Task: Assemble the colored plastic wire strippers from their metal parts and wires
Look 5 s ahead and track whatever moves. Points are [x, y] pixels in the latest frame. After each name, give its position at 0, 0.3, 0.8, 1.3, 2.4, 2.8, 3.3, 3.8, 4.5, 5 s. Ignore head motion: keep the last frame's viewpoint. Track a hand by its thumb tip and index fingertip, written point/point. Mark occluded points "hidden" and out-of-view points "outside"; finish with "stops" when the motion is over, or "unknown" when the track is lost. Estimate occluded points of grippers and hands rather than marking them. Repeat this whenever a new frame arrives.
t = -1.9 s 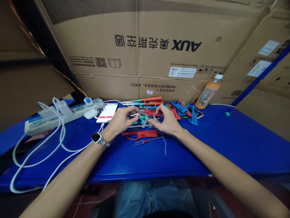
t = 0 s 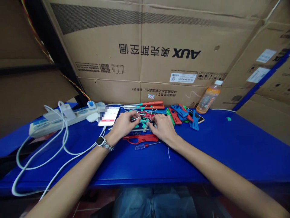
silver metal tube: [135, 119] [136, 119] [136, 120] [137, 122] [137, 122] [137, 123] [138, 123] [139, 124] [142, 126] [143, 126]
left hand: [140, 119]/[140, 120] [141, 119]/[140, 120] [142, 120]/[142, 120] [141, 123]/[142, 122] [143, 124]/[143, 123] [143, 124]/[144, 123] [145, 125]/[146, 124] [144, 126]/[146, 124] [146, 127]/[146, 127] [148, 127]/[148, 126]
right hand: [148, 122]/[152, 123] [148, 120]/[148, 123] [152, 122]/[152, 122] [154, 124]/[151, 124] [153, 122]/[152, 124] [152, 122]/[151, 123] [148, 125]/[148, 119] [148, 126]/[147, 127] [147, 127]/[147, 130] [147, 127]/[148, 130]

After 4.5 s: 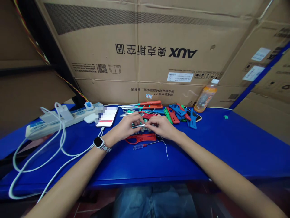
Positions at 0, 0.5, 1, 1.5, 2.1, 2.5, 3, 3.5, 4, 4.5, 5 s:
red plastic tool housing: [142, 138] [142, 138] [142, 138] [142, 138] [142, 138] [142, 138] [142, 138] [140, 140] [141, 136] [138, 138] [135, 138]
silver metal tube: [140, 126] [141, 126] [141, 126] [134, 122] [131, 123] [127, 127] hidden hidden hidden [128, 132] [126, 130]
left hand: [145, 127]/[144, 126] [146, 126]/[146, 125] [146, 128]/[145, 128] [140, 123]/[145, 123] [137, 122]/[136, 123] [133, 127]/[130, 129] [145, 141]/[143, 129] [145, 142]/[145, 140] [142, 132]/[142, 134] [131, 137]/[132, 130] [124, 133]/[126, 131]
right hand: [145, 126]/[146, 129] [146, 127]/[147, 130] [146, 127]/[147, 130] [149, 128]/[146, 120] [151, 126]/[147, 123] [148, 129]/[145, 123] [143, 130]/[141, 124] [145, 130]/[142, 127] [147, 136]/[145, 132] [145, 133]/[144, 134] [143, 135]/[143, 136]

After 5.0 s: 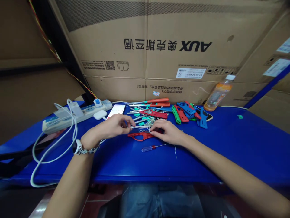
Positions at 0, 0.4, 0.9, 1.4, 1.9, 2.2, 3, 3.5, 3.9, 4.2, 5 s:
red plastic tool housing: [145, 136] [144, 137] [147, 137] [153, 135] [154, 135] [152, 135] [153, 135] [150, 135] [145, 135] [146, 135] [148, 134]
silver metal tube: [134, 127] [137, 132] hidden hidden hidden hidden hidden hidden hidden hidden [134, 132]
left hand: [132, 130]/[134, 128] [142, 135]/[142, 134] [145, 137]/[148, 138] [147, 138]/[149, 138] [150, 135]/[147, 128] [150, 139]/[148, 131] [150, 139]/[148, 133] [144, 133]/[145, 133] [142, 132]/[144, 134] [139, 133]/[142, 135] [137, 133]/[140, 132]
right hand: [151, 133]/[150, 134] [148, 137]/[148, 138] [153, 137]/[148, 137] [153, 129]/[150, 128] [155, 129]/[152, 127] [156, 134]/[154, 133] [158, 134]/[153, 133] [159, 134]/[155, 133] [148, 132]/[147, 132] [150, 131]/[148, 132] [152, 130]/[152, 131]

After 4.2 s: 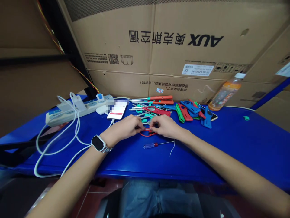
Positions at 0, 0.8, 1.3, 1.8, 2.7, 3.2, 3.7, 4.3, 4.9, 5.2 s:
red plastic tool housing: [149, 132] [151, 131] [151, 132] [149, 132] [148, 135] [149, 132] [149, 133] [156, 132] [161, 134] [161, 134]
left hand: [141, 129]/[144, 132] [139, 130]/[142, 128] [140, 130]/[141, 130] [140, 129]/[143, 127] [142, 130]/[144, 128] [139, 132]/[140, 132] [140, 133]/[139, 134] [141, 130]/[141, 131] [150, 118]/[149, 121] [144, 116]/[143, 117]
right hand: [152, 128]/[150, 129] [155, 127]/[154, 128] [154, 127]/[154, 128] [149, 128]/[147, 128] [144, 130]/[144, 131] [144, 132]/[143, 132] [144, 132]/[144, 133] [154, 118]/[152, 120] [162, 120]/[162, 121] [161, 119]/[160, 120]

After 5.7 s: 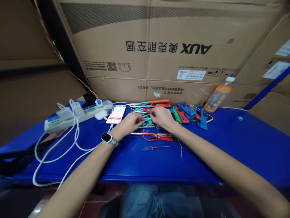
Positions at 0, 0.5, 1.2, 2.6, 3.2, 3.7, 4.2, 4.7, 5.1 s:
red plastic tool housing: [159, 137] [159, 137] [159, 137] [152, 138] [154, 137] [151, 136] stops
small green plastic trigger: hidden [151, 121] [152, 125] [152, 136] [153, 134] [151, 134] [152, 133] stops
left hand: [144, 122]/[143, 124] [153, 123]/[153, 120] [152, 123]/[152, 121] [149, 134]/[150, 136] [151, 133]/[150, 135] [149, 133]/[149, 133] [149, 131]/[149, 133] [149, 138]/[149, 140] [149, 137]/[150, 140]
right hand: [152, 115]/[152, 117] [153, 116]/[154, 119] [150, 121]/[148, 116] [156, 133]/[157, 135] [156, 133]/[158, 135] [152, 135]/[153, 135] [151, 135]/[153, 134] [153, 134]/[151, 133] [153, 133]/[152, 135]

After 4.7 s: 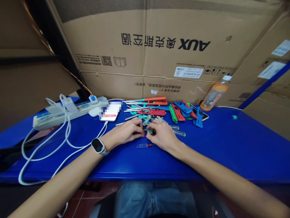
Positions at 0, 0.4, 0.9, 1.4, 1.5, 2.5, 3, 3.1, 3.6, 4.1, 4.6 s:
left hand: [144, 135]/[144, 137] [144, 135]/[145, 137] [144, 134]/[144, 137] [144, 134]/[144, 137] [144, 134]/[144, 137] [141, 132]/[145, 129] [141, 132]/[143, 134] [139, 132]/[145, 133] [139, 131]/[139, 134] [138, 132]/[140, 130] [134, 131]/[138, 131]
right hand: [149, 132]/[146, 131] [148, 131]/[148, 132] [149, 132]/[148, 132] [148, 131]/[147, 132] [148, 131]/[147, 132] [148, 132]/[146, 131] [148, 133]/[148, 131] [148, 134]/[148, 131] [151, 133]/[148, 129] [159, 136]/[154, 137] [145, 131]/[144, 130]

